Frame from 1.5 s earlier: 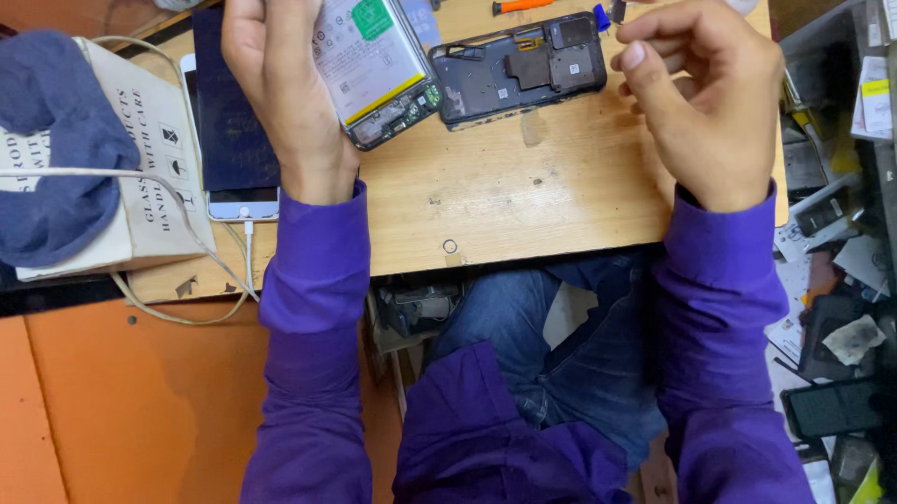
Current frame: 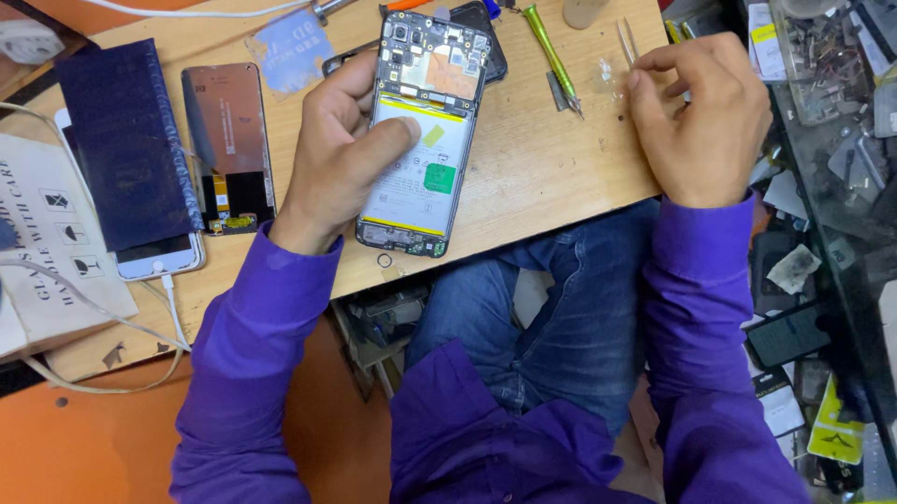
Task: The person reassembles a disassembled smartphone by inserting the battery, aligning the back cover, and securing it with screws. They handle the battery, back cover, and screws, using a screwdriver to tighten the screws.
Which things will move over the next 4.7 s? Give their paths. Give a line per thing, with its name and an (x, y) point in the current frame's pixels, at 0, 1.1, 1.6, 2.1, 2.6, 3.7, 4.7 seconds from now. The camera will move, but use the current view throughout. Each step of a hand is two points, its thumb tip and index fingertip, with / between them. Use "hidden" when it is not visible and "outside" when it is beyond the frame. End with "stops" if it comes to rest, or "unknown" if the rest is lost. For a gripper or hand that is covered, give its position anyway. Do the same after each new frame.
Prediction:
opened smartphone with exposed battery: (422, 133) (445, 135) (446, 149) (437, 153) (437, 155) (447, 159) (453, 153)
clear plastic film: (607, 78) (608, 91) (497, 130) (486, 139) (509, 138) (474, 161) (477, 145)
left hand: (408, 128)/(423, 63) (433, 139)/(434, 71) (434, 142)/(432, 66) (456, 132)/(413, 64) (452, 132)/(411, 64) (463, 145)/(422, 94) (464, 138)/(424, 82)
right hand: (638, 85)/(647, 74) (647, 65)/(642, 77) (541, 106)/(530, 121) (528, 126)/(528, 108) (542, 119)/(539, 109) (490, 160)/(502, 143) (486, 139)/(521, 122)

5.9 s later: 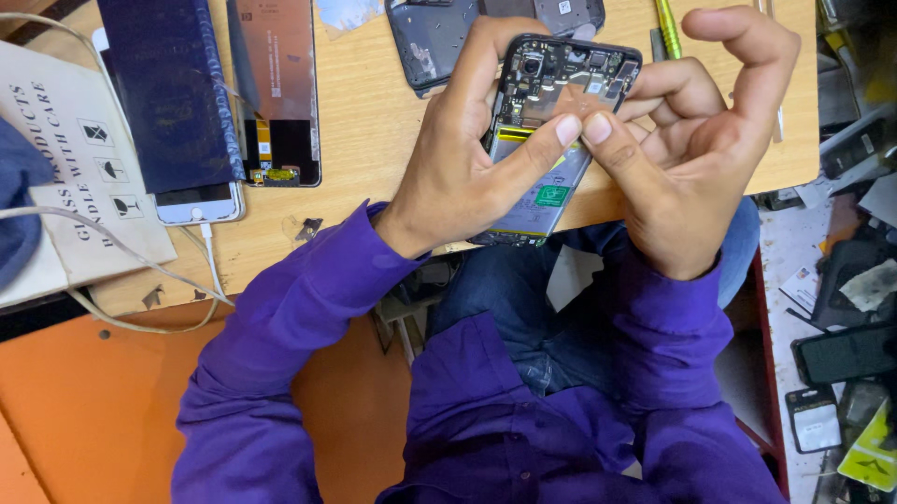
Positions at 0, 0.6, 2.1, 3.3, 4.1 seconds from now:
clear plastic film: (580, 115) (583, 116) (589, 106) (704, 80) (673, 97)
left hand: (572, 125)/(544, 61) (571, 121)/(551, 47) (561, 117)/(560, 37) (566, 113)/(541, 39) (562, 117)/(538, 33)
right hand: (593, 119)/(705, 37) (596, 141)/(730, 84) (586, 137)/(622, 110) (747, 85)/(715, 72) (685, 123)/(711, 88)

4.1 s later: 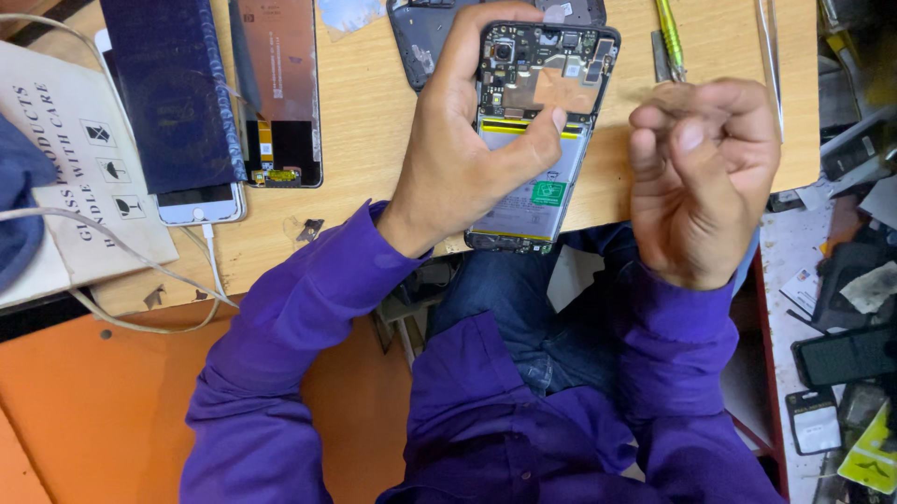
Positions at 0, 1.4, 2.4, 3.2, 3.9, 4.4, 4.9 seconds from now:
opened smartphone with exposed battery: (535, 137) (552, 136) (550, 137) (553, 146) (549, 142) (556, 144) (561, 147)
clear plastic film: (673, 98) (576, 120) (575, 112) (575, 118) (579, 120) (588, 120) (592, 121)
left hand: (560, 118)/(535, 34) (573, 116)/(543, 37) (567, 132)/(542, 42) (574, 144)/(556, 54) (567, 136)/(551, 45) (573, 140)/(559, 31) (571, 153)/(563, 40)
right hand: (685, 125)/(712, 88) (600, 121)/(616, 114) (591, 107)/(613, 110) (590, 97)/(651, 47) (577, 141)/(648, 22) (588, 140)/(684, 7) (593, 134)/(694, 1)

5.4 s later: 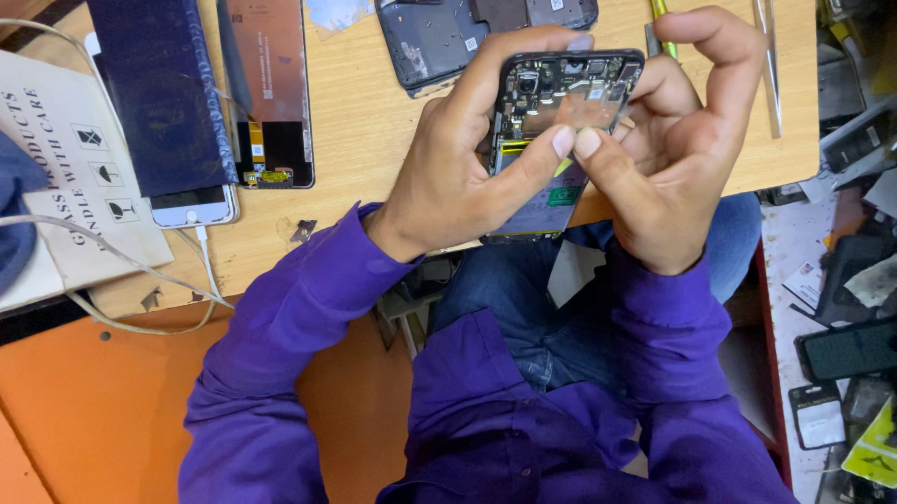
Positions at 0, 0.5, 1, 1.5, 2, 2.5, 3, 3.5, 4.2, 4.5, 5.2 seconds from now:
opened smartphone with exposed battery: (554, 147) (554, 143) (556, 141) (550, 143) (518, 80) (576, 161) (597, 129) (464, 91) (458, 101) (477, 107) (490, 106)
clear plastic film: (583, 118) (585, 107) (585, 102) (582, 109) (524, 9) hidden hidden hidden hidden hidden hidden
left hand: (568, 137)/(557, 52) (562, 127)/(546, 55) (550, 119)/(550, 45) (564, 132)/(549, 45) (494, 45)/outside (551, 185)/(551, 30) (576, 177)/(579, 118) (510, 165)/(500, 113) (514, 182)/(504, 118) (523, 185)/(508, 128) (521, 172)/(516, 117)
right hand: (572, 128)/(679, 29) (579, 115)/(671, 27) (585, 110)/(689, 4) (588, 125)/(699, 25) (512, 183)/(578, 113) (588, 229)/(630, 170) (581, 188)/(634, 168) (628, 171)/(628, 99) (594, 162)/(608, 140) (600, 152)/(616, 137) (607, 147)/(617, 138)

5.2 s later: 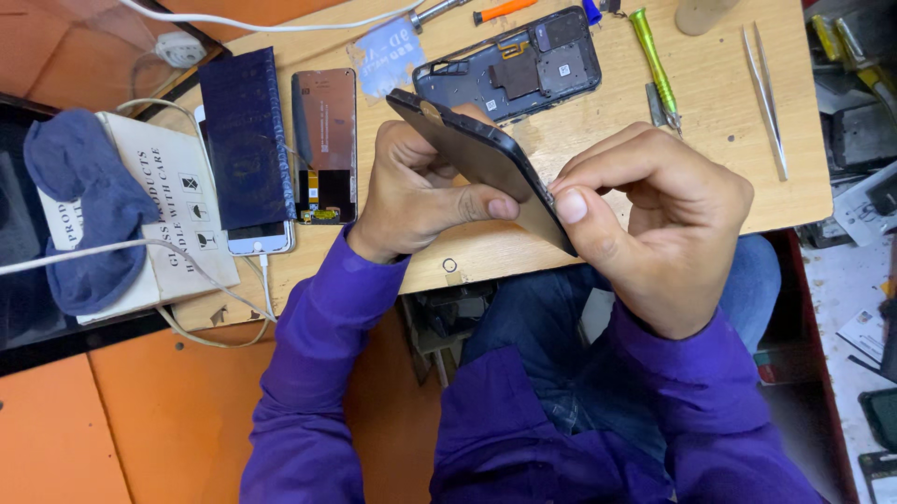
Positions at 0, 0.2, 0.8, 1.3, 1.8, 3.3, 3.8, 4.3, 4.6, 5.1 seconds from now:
opened smartphone with exposed battery: (484, 165) (490, 169) (503, 169) (510, 146) (517, 126) (520, 141) (519, 139) (522, 133) (524, 152) (531, 213)
left hand: (513, 213)/(507, 172) (511, 207)/(507, 170) (509, 194)/(512, 159) (518, 168)/(525, 130) (524, 140)/(529, 111) (521, 155)/(526, 131) (521, 152)/(529, 128) (524, 156)/(527, 124) (533, 180)/(524, 141) (528, 277)/(528, 246)
right hand: (568, 192)/(575, 185) (560, 188)/(567, 186) (571, 183)/(574, 181) (581, 147)/(583, 146) (591, 92)/(591, 115) (588, 108)/(589, 122) (573, 101)/(574, 117) (594, 114)/(578, 112) (530, 167)/(561, 138) (537, 169)/(566, 162)

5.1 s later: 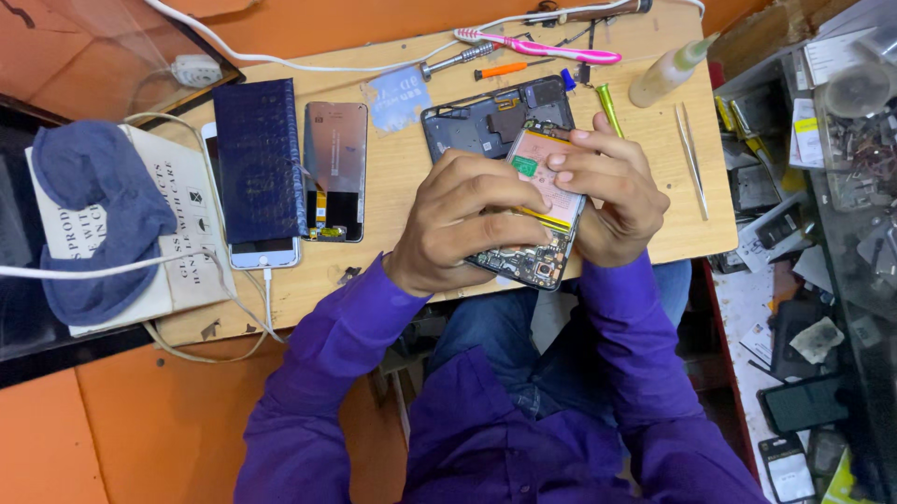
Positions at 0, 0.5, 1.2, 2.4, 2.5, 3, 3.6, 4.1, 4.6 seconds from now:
opened smartphone with exposed battery: (533, 207) (520, 213) (486, 221) (486, 219) (487, 219) (487, 209) (488, 204) stops
left hand: (530, 260)/(538, 230) (528, 249)/(531, 227) (521, 246)/(504, 215) (521, 243)/(515, 211) (521, 240)/(514, 211) (523, 231)/(510, 202) (525, 226)/(512, 198) stops
right hand: (532, 175)/(561, 168) (531, 182)/(555, 177) (556, 215)/(548, 210) (551, 214)/(543, 207) (551, 215)/(544, 207) (550, 210)/(543, 203) (548, 206)/(540, 199) stops

